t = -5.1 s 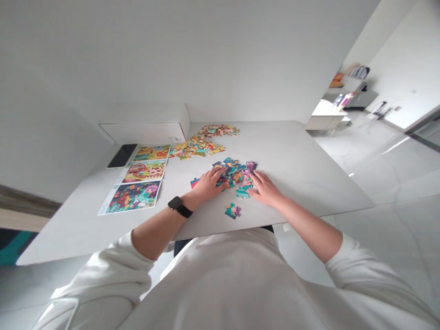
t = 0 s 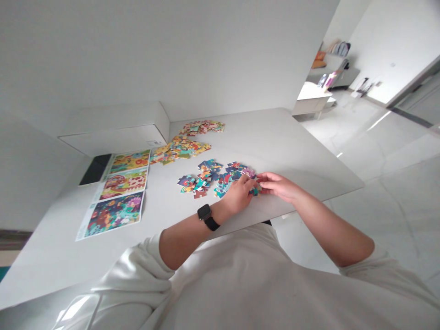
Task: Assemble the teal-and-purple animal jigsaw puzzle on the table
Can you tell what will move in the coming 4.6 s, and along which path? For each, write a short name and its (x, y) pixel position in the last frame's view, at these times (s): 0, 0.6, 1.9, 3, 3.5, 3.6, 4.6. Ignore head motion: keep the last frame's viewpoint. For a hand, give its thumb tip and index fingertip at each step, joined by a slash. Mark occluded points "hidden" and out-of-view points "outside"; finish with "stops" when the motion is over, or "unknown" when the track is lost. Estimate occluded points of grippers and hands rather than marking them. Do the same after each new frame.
pile of teal-and-purple puzzle pieces: (225, 178) (224, 183) (223, 176) (228, 145) stops
left hand: (248, 193)/(257, 188) (228, 180)/(231, 170) (222, 193)/(220, 168) (211, 146)/(213, 143) (208, 153)/(207, 150) (206, 150)/(207, 150) (202, 146)/(203, 146)
right hand: (258, 185)/(256, 179) (230, 177)/(230, 174) (232, 196)/(226, 171) (241, 157)/(235, 143) (239, 156)/(232, 141) stops

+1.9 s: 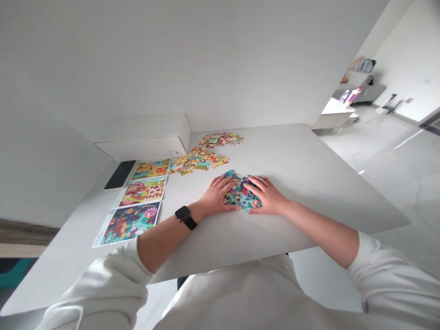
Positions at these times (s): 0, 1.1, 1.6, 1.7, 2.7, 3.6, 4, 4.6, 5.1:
pile of teal-and-purple puzzle pieces: (241, 192) (246, 156) (245, 156) (245, 157) (245, 156) (250, 155) (251, 157) (249, 155) (246, 157)
left hand: (238, 210)/(237, 182) (229, 158)/(231, 155) (226, 165)/(225, 162) (224, 162)/(224, 162) (220, 157)/(221, 157) (244, 156)/(243, 146) (246, 154)/(246, 149) (232, 170)/(234, 153) (228, 182)/(231, 181)
right hand: (249, 214)/(244, 186) (259, 171)/(253, 156) (257, 171)/(250, 155) (256, 170)/(250, 155) (256, 169)/(250, 153) (253, 170)/(249, 152) (253, 171)/(249, 154) (261, 170)/(259, 150) (261, 163)/(257, 160)

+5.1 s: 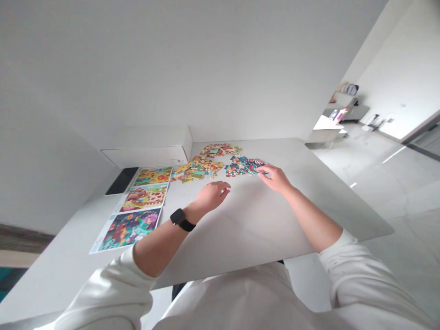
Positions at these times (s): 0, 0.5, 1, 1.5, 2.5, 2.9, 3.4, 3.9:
dark blue corner puzzle piece: hidden hidden hidden hidden hidden (256, 165) (257, 165) (241, 179)
left hand: (227, 191)/(230, 189) (228, 203)/(226, 209) (227, 206)/(228, 207) (227, 206)/(227, 206) (228, 207)/(228, 207) (226, 188)/(226, 187) (220, 179)/(218, 180) (225, 179)/(225, 187)
right hand: (258, 174)/(254, 171) (232, 196)/(238, 201) (262, 179)/(261, 179) (262, 176)/(262, 172) (257, 172)/(253, 167) (252, 168)/(254, 162) (255, 169)/(256, 160) (241, 177)/(240, 169)

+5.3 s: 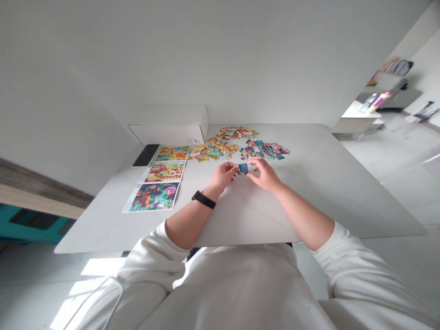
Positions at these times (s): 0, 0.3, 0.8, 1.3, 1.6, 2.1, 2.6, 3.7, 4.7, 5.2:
dark blue corner puzzle piece: (243, 169) (244, 169) (260, 167) stops
pink flower puzzle piece: hidden hidden hidden hidden hidden hidden hidden (278, 151) (250, 165) (247, 167)
left hand: (242, 165)/(236, 170) (243, 166)/(238, 169) (248, 181)/(252, 175) (260, 182)/(263, 174) (259, 183)/(262, 174) (255, 178)/(259, 175) (230, 148)/(230, 163) (238, 156)/(237, 162) (252, 170)/(245, 167) (249, 162)/(243, 168)
right hand: (247, 173)/(246, 165) (248, 174)/(246, 172) (264, 171)/(261, 170) (264, 170)/(260, 170) (264, 170)/(260, 171) (264, 168)/(262, 168) (295, 140)/(288, 149) (277, 148)/(274, 148) (250, 167)/(251, 164) (250, 168)/(251, 163)

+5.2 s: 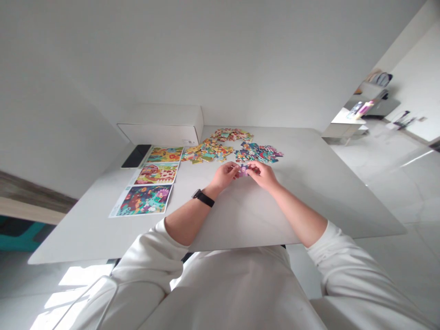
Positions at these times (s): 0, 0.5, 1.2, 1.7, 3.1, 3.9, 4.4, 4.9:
pink flower puzzle piece: (243, 170) (254, 161) (259, 177) stops
left hand: (244, 165)/(239, 171) (243, 166)/(241, 164) (252, 190)/(260, 183) (252, 194)/(259, 185) (253, 195)/(258, 186) (241, 162)/(236, 168) (244, 168)/(236, 172) (242, 164)/(235, 170)
right hand: (245, 171)/(246, 166) (256, 167)/(254, 163) (261, 180)/(258, 177) (260, 180)/(258, 178) (260, 180)/(256, 179) (309, 141)/(301, 150) (283, 142)/(282, 142) (280, 158)/(281, 156)

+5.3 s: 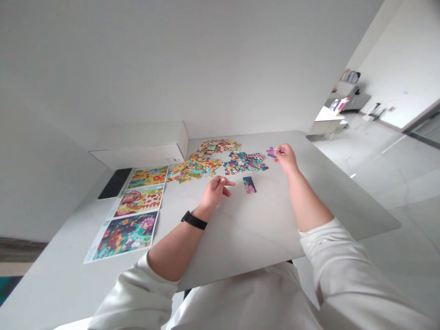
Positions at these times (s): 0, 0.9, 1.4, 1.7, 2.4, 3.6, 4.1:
purple puzzle piece: (272, 153) (247, 182) (250, 181) (251, 182) (249, 189) (256, 197) (255, 199)
left hand: (227, 176)/(225, 183) (236, 183)/(228, 188) (241, 197)/(232, 204) (275, 259)/(283, 252) (245, 192)/(239, 189) (244, 192)/(242, 199) (255, 220)/(260, 209)
right hand: (271, 150)/(275, 151) (248, 176)/(250, 169) (249, 172)/(252, 164) (251, 173)/(253, 164) (245, 181)/(245, 172) (252, 193)/(256, 190) (253, 194)/(256, 194)

